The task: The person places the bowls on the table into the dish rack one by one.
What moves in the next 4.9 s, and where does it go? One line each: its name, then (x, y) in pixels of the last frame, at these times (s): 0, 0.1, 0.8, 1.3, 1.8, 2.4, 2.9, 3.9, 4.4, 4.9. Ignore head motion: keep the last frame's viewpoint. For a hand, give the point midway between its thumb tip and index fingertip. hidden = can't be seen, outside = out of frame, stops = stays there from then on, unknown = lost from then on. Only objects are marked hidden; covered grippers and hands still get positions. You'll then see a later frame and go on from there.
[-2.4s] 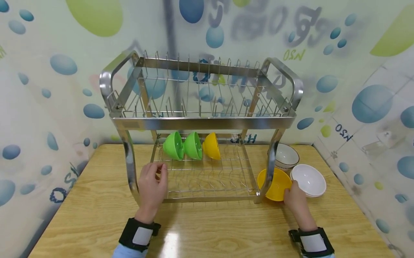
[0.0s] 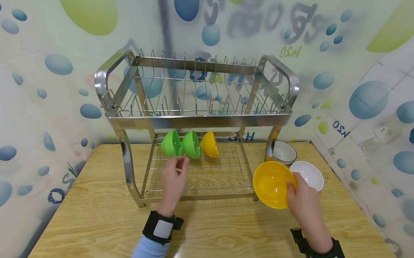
yellow plastic bowl: (274, 185) (272, 185) (251, 183) (241, 183) (231, 181) (221, 180) (218, 181) (215, 180) (209, 176) (206, 174)
left hand: (184, 159) (185, 159) (194, 161) (199, 162) (200, 163) (203, 164) (205, 167) (202, 166) (195, 162) (192, 161)
right hand: (286, 179) (283, 179) (261, 174) (251, 174) (241, 171) (230, 169) (225, 170) (225, 167) (230, 172) (238, 176)

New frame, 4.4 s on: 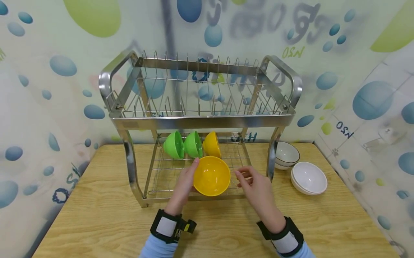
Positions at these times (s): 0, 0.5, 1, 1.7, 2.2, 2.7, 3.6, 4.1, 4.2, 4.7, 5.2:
yellow plastic bowl: (212, 176) (209, 174) (208, 174) (207, 174) (206, 173) (208, 174) (217, 158) (227, 144) (229, 143) (232, 141) (233, 138)
left hand: (198, 163) (195, 162) (194, 161) (193, 162) (192, 161) (194, 162) (204, 150) (216, 134) (219, 132) (230, 130) (235, 134)
right hand: (233, 172) (240, 177) (255, 185) (263, 185) (259, 185) stops

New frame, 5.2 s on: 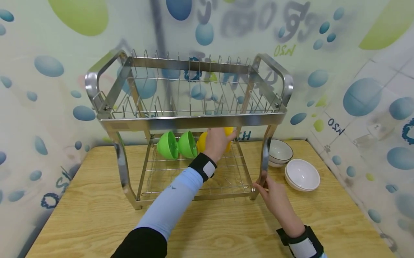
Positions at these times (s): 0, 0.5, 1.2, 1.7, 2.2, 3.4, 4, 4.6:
left hand: (229, 133) (229, 137) (228, 136) (227, 138) (227, 139) (229, 147) (229, 149) (221, 159)
right hand: (252, 185) (252, 185) (252, 185) (253, 185) (252, 185) (253, 184) (252, 181) (263, 168)

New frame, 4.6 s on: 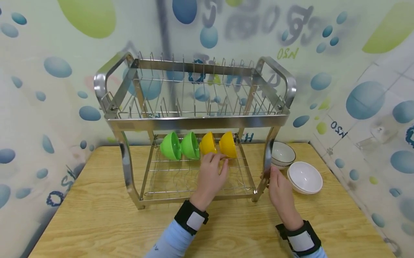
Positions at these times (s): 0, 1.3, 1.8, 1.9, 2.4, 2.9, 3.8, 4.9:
left hand: (223, 160) (199, 165) (189, 167) (187, 166) (174, 163) (162, 161) (159, 161) (157, 161)
right hand: (265, 169) (293, 167) (300, 172) (301, 173) (309, 174) (320, 177) (317, 182) (323, 171)

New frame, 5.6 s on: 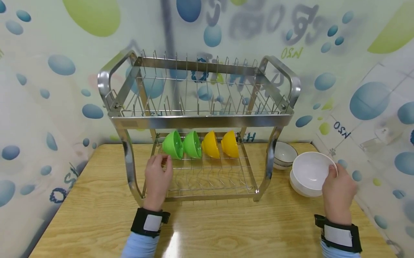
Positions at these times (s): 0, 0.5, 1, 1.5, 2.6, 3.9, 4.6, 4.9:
plain white bowl: (314, 171) (309, 174) (299, 176) (283, 178) (248, 185) (224, 181) (215, 183) (215, 183)
left hand: (166, 157) (176, 157) (186, 158) (193, 159) (204, 165) stops
right hand: (332, 165) (326, 166) (313, 168) (296, 169) (259, 173) (233, 169) (223, 169) (223, 170)

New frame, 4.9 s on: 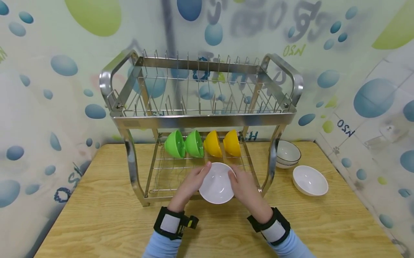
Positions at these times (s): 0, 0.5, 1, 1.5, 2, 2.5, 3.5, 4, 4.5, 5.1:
plain white bowl: (217, 183) (218, 183) (211, 177) (200, 172) (192, 172) (183, 171) (176, 167) (170, 165) (173, 167) (174, 171)
left hand: (208, 167) (208, 167) (197, 162) (185, 158) (177, 159) (167, 159) (160, 156) (166, 157) (170, 162) (171, 163)
right hand: (225, 169) (225, 169) (233, 172) (245, 177) (256, 183) (262, 183) (261, 177) stops

